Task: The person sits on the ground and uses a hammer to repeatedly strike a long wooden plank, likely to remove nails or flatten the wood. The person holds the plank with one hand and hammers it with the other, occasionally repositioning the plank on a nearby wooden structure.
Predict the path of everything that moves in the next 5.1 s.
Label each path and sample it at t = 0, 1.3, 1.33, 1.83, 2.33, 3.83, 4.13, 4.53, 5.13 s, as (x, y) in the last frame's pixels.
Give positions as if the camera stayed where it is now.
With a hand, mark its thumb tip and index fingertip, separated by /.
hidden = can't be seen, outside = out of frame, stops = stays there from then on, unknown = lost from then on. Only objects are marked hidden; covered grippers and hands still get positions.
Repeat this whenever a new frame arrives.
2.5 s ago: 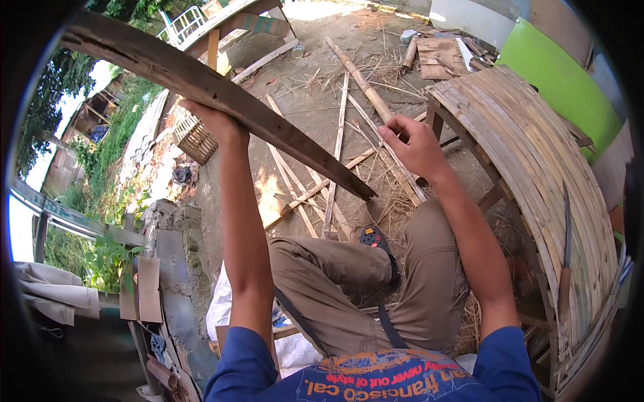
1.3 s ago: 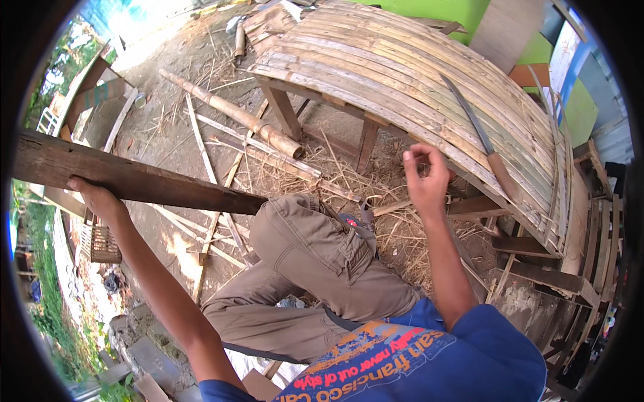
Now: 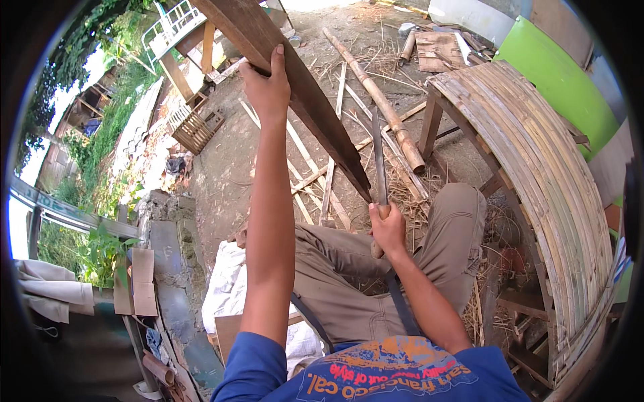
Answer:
long dark wooden plank: (292, 80) (265, 93) (263, 93) (274, 90) (278, 89) (314, 77) (323, 75) (316, 76) (331, 69)
machete with wooden handle: (380, 179) (365, 194) (368, 190) (382, 181) (382, 188) (378, 164) (410, 138) (488, 75) (506, 93)
left hand: (283, 48)/(261, 62) (242, 74)/(243, 81) (243, 74)/(242, 81) (255, 65)/(249, 72) (257, 65)/(251, 72) (300, 46)/(288, 45) (311, 45)/(300, 42) (303, 50)/(293, 47) (321, 44)/(312, 40)
right hand: (370, 204)/(377, 209) (359, 209)/(365, 214) (362, 208)/(367, 212) (366, 201)/(369, 209) (369, 199)/(370, 208) (371, 186)/(376, 185) (380, 176)/(380, 181) (463, 102)/(459, 126) (473, 112)/(471, 126)

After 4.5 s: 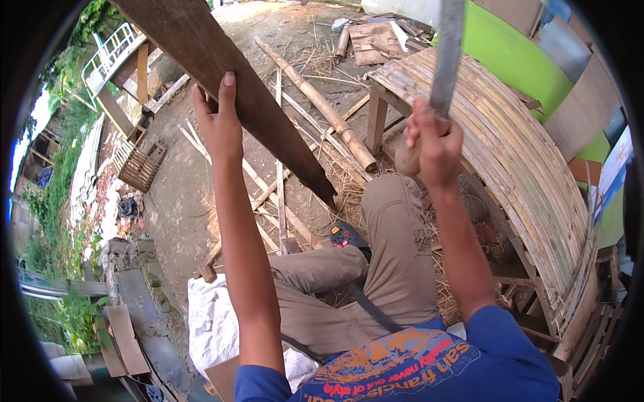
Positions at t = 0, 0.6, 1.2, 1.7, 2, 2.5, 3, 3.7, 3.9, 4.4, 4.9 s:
long dark wooden plank: (247, 100) (262, 89) (267, 85) (284, 80) (289, 77) (279, 83) (299, 75) (279, 87) (297, 80) (292, 79) (292, 80)
machete with wooden handle: (445, 70) (459, 83) (333, 183) (345, 179) (339, 193) (351, 170) (388, 151) (352, 169) (342, 193) (342, 193) (374, 169)
left hand: (228, 73)/(218, 71) (248, 62)/(238, 59) (244, 58)/(244, 54) (262, 47)/(261, 43) (267, 44)/(268, 44) (263, 48)/(263, 45) (282, 46)/(282, 45) (258, 52)/(255, 42) (269, 45)/(265, 38) (273, 41)/(271, 38) (275, 40)/(269, 37)
right hand: (416, 104)/(413, 130) (424, 107)/(424, 123) (326, 205)/(335, 217) (332, 212)/(337, 225) (332, 218)/(337, 226) (335, 213)/(340, 220) (346, 211)/(351, 215) (336, 214)/(342, 225) (336, 222)/(341, 230) (340, 223)/(344, 232) (342, 216)/(345, 226)

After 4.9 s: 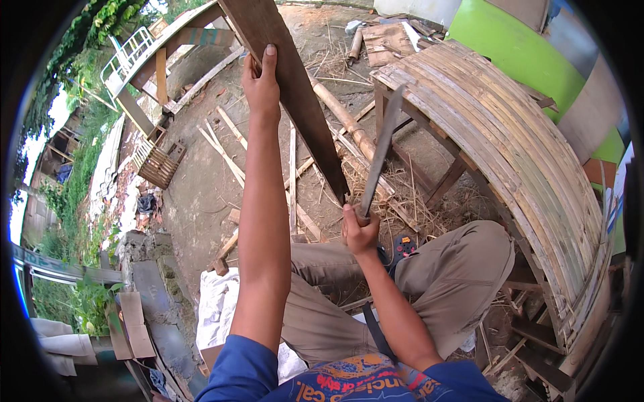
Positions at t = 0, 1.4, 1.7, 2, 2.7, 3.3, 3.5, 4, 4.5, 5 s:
machete with wooden handle: (377, 166) (421, 199) (413, 143) (375, 201) (385, 184) (384, 187) (420, 171) (351, 189) (349, 192) (363, 174)
right hand: (345, 211)/(348, 222) (355, 209)/(356, 222) (354, 201)/(355, 212) (352, 220)/(355, 231) (348, 214)/(350, 224) (357, 213)/(358, 230) (361, 203)/(359, 221) (343, 221)/(346, 231) (340, 222)/(345, 234) (347, 212)/(350, 224)

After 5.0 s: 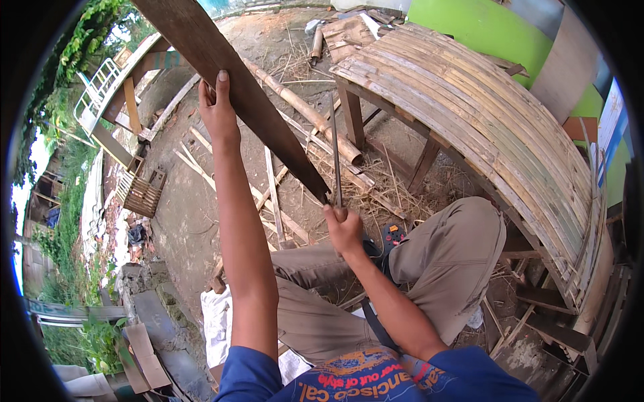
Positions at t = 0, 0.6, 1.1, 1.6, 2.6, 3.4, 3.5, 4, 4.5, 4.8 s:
long dark wooden plank: (245, 96) (230, 100) (225, 113) (226, 112) (226, 118) (273, 111) (270, 112) (254, 119) (221, 127) (222, 125)
machete with wooden handle: (337, 171) (343, 163) (324, 205) (331, 200) (341, 215) (338, 226) stops
left hand: (224, 66)/(222, 61) (201, 82)/(204, 73) (181, 102)/(191, 86) (180, 104)/(194, 84) (179, 115)/(196, 90) (237, 71)/(249, 87) (238, 70)/(249, 85) (211, 86)/(230, 85) (180, 107)/(189, 115) (185, 105)/(194, 113)
right hand: (328, 211)/(333, 222) (319, 210)/(325, 221) (311, 224)/(316, 237) (315, 225)/(323, 233) (324, 232)/(339, 215) (321, 196)/(328, 168) (321, 195)/(328, 168) (324, 190)/(324, 176) (325, 195)/(328, 196) (327, 198)/(330, 198)

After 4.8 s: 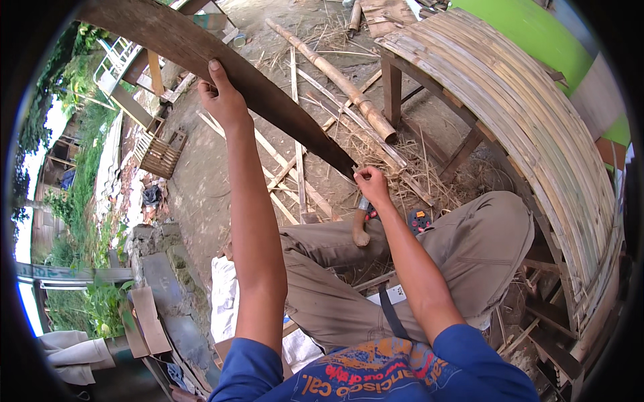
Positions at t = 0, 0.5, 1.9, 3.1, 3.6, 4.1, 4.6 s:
long dark wooden plank: (252, 86) (259, 85) (282, 68) (274, 81) (259, 85) (256, 79) (265, 85)
machete with wooden handle: (362, 206) (362, 206) (403, 123) (392, 173) stops
claw hammer: hidden hidden hidden (455, 228) (464, 188) (395, 155) (366, 182)
left hand: (213, 63)/(221, 73) (207, 67)/(220, 54) (249, 41)/(265, 39) (252, 53)/(256, 46) (263, 61)/(247, 62) (276, 65)/(244, 62) (268, 54)/(246, 57)
right hand: (354, 174)/(358, 174) (369, 200)/(373, 203) (420, 151)/(428, 146) (452, 234)/(459, 231) (454, 195)/(460, 205) (381, 158)/(388, 182) (351, 184)/(362, 201)

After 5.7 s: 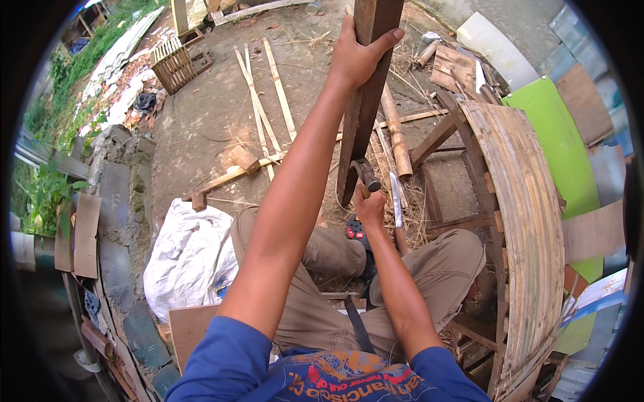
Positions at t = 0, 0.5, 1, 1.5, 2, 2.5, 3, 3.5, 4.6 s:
claw hammer: (366, 188) (366, 172) (368, 186) (363, 196) (367, 196) (374, 193) (369, 194) (370, 187) (364, 212)
left hand: (402, 37)/(367, 26) (389, 35)/(356, 25) (402, 36)/(369, 25) (400, 47)/(368, 34) (410, 55)/(374, 35) (402, 49)/(368, 32) (395, 47)/(365, 33) stops
right hand: (358, 184)/(361, 188) (352, 169)/(358, 177) (359, 187)/(364, 186) (353, 194)/(358, 198) (357, 196)/(359, 201) (363, 193)/(365, 201) (357, 191)/(359, 196) (356, 183)/(361, 192) (352, 202)/(356, 206)

